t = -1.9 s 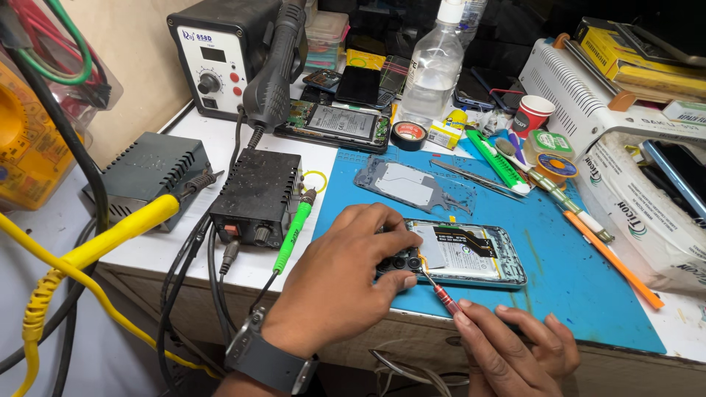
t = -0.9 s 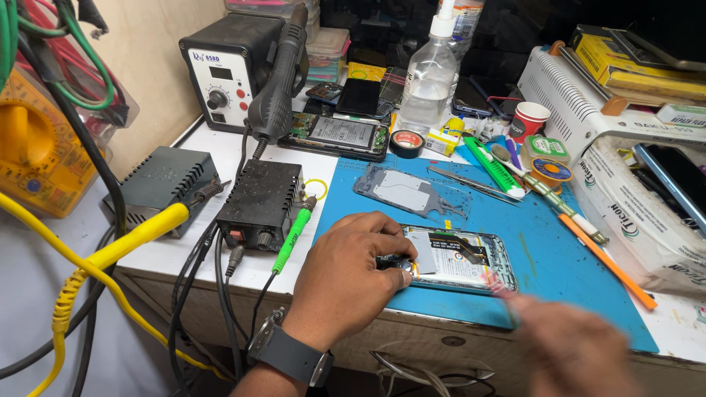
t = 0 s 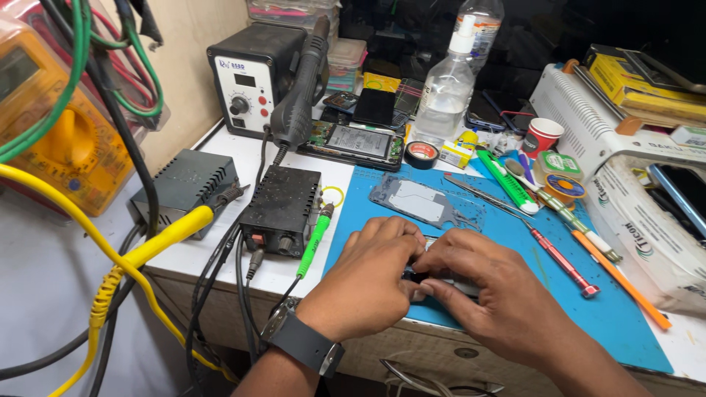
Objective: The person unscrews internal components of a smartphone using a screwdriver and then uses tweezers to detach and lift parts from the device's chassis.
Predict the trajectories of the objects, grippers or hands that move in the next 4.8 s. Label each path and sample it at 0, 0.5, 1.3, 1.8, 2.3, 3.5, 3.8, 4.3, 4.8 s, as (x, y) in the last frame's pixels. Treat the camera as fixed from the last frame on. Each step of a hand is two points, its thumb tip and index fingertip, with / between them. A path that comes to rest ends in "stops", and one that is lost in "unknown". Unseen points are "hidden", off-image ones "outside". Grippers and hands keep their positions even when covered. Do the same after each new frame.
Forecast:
metal tweezers: (487, 197) (487, 197) (487, 197) (487, 197) (487, 197) (487, 197) (487, 197) (483, 189) (486, 176)
left hand: (424, 298)/(421, 265) (403, 304)/(427, 261) (385, 288)/(432, 253) (388, 287)/(427, 240) (386, 285)/(407, 199) (385, 283)/(403, 202) stops
right hand: (427, 290)/(421, 270) (439, 296)/(420, 273) (437, 297)/(424, 273) (431, 299)/(423, 271) (417, 304)/(418, 260) (422, 290)/(420, 252) (519, 196)/(508, 182) (502, 195)/(497, 166) (485, 189)/(471, 184)

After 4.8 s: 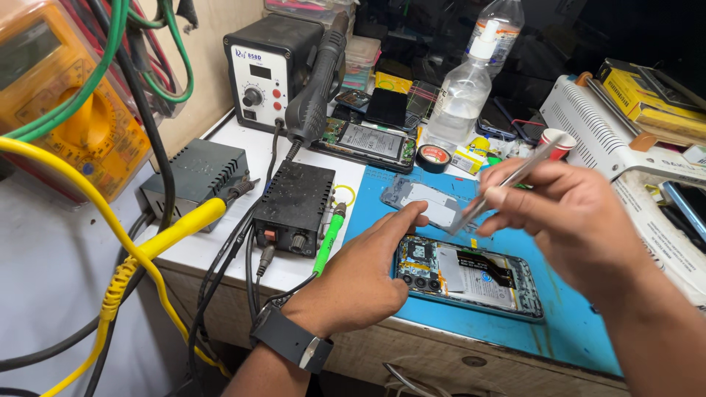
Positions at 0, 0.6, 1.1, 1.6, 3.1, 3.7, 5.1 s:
metal tweezers: (507, 184) (452, 210) (436, 212) (419, 214) (480, 272) (459, 252) (481, 295)
left hand: (393, 284)/(421, 204) (394, 285)/(420, 202) (394, 281)/(412, 193) (398, 284)/(399, 174) (396, 284)/(406, 179) (392, 284)/(406, 179) (395, 285)/(412, 192)
right hand: (503, 197)/(489, 191) (443, 216)/(441, 206) (424, 213)/(434, 184) (410, 210)/(426, 174) (496, 286)/(496, 275) (467, 256)/(469, 250) (495, 305)/(499, 304)

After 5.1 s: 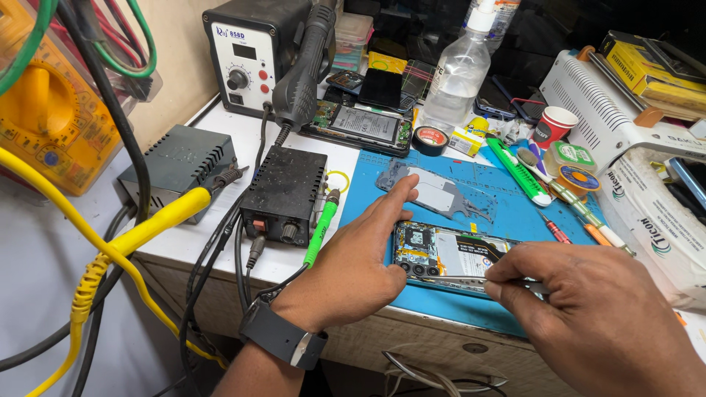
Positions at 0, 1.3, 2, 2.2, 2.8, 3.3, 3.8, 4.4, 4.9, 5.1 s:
metal tweezers: (481, 280) (446, 310) (495, 294) (472, 276) (453, 309) (447, 321) (447, 321) (597, 267) (611, 268) (607, 266)
small black camera bracket: (418, 269) (418, 269) (418, 269) (418, 269) (418, 269) (418, 269) (419, 252) (417, 230) (525, 181) (520, 190)
left hand: (391, 271)/(407, 174) (388, 272)/(413, 180) (388, 273)/(412, 181) (387, 272)/(412, 180) (390, 273)/(413, 182) (396, 274)/(417, 191) (409, 269)/(424, 240) (410, 244)/(417, 232) (503, 188)/(507, 180) (505, 180)/(505, 181)
right hand: (495, 290)/(499, 288) (467, 341)/(468, 329) (493, 308)/(481, 295) (493, 292)/(476, 281) (473, 335)/(468, 317) (457, 340)/(457, 324) (453, 338)/(459, 325) (592, 283)/(602, 259) (615, 287)/(607, 257) (613, 287)/(602, 260)

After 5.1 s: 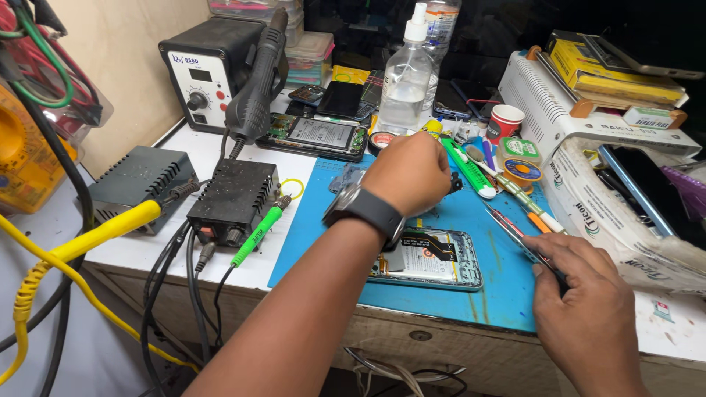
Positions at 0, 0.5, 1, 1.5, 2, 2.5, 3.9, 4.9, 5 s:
opened blue smartphone: (419, 257) (419, 257) (419, 257) (419, 257) (419, 257) (413, 254) (438, 189) (391, 148) (387, 146)
metal tweezers: (526, 247) (526, 250) (514, 246) (497, 254) stops
small black camera bracket: (453, 184) (447, 192) (434, 194) (434, 194) (434, 194) (434, 194) hidden hidden hidden
left hand: (440, 176)/(443, 177) (439, 168)/(440, 154) (409, 189)/(416, 182) (355, 298)/(366, 283) (353, 320)/(365, 303) (354, 326)/(363, 310) (350, 266)/(358, 250) (375, 113)/(382, 136) (368, 112)/(373, 139)
right hand: (540, 267)/(529, 242) (539, 265)/(528, 242) (536, 265)/(534, 243) (470, 270)/(467, 221) (469, 257)/(464, 221) (434, 290)/(429, 215) (479, 195)/(470, 176) (430, 173)/(423, 150) (421, 185)/(411, 166)

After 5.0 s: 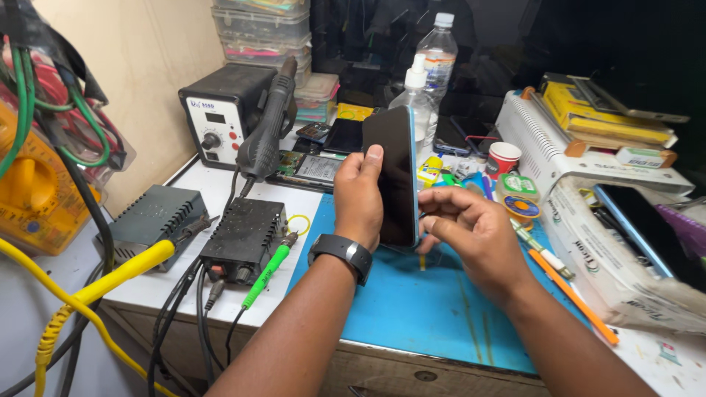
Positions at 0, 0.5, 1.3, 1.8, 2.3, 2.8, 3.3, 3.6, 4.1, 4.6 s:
opened blue smartphone: (394, 179) (395, 182) (404, 192) (402, 192) (390, 192) (402, 197) (422, 202) (427, 209) (438, 212) (447, 232)
left hand: (375, 147)/(381, 172) (381, 148)/(385, 171) (390, 150)/(396, 173) (388, 149)/(398, 173) (378, 148)/(389, 174) (390, 150)/(400, 173) (413, 157)/(411, 182) (420, 162)/(419, 180) (431, 169)/(433, 184) (454, 189)/(438, 203)
right hand: (428, 219)/(418, 201) (419, 238)/(412, 219) (415, 253)/(415, 231) (416, 254)/(415, 231) (405, 251)/(404, 228) (415, 249)/(412, 229) (433, 233)/(428, 219) (449, 216)/(444, 202) (480, 187)/(464, 189) (523, 194)/(497, 183)

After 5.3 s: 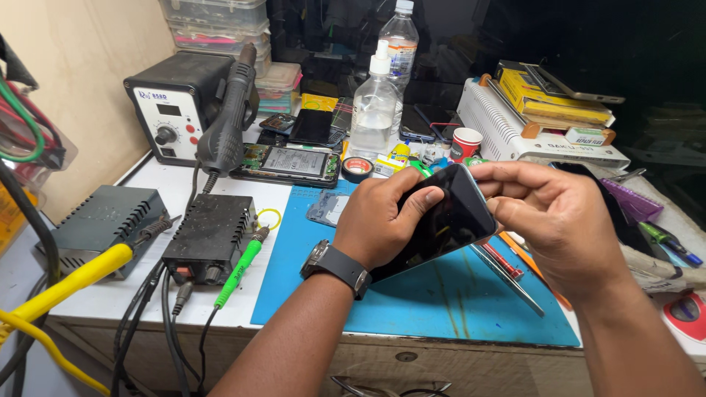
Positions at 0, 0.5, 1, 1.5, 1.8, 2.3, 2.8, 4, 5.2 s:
opened blue smartphone: (432, 226) (432, 233) (434, 235) (435, 236) (440, 248) (467, 292) (468, 297) (365, 227) (387, 251)
left hand: (440, 191)/(422, 196) (448, 210)/(431, 202) (450, 210)/(433, 203) (452, 214)/(434, 206) (465, 230)/(444, 215) (493, 289)/(461, 250) (494, 294)/(468, 248) (345, 204)/(351, 176) (356, 218)/(373, 186)
right hand: (489, 203)/(471, 174) (484, 192)/(465, 182) (497, 203)/(469, 184) (491, 196)/(470, 184) (498, 193)/(483, 198) (504, 256)/(482, 233) (484, 253)/(474, 230) (399, 303)/(380, 260) (420, 204)/(408, 217)

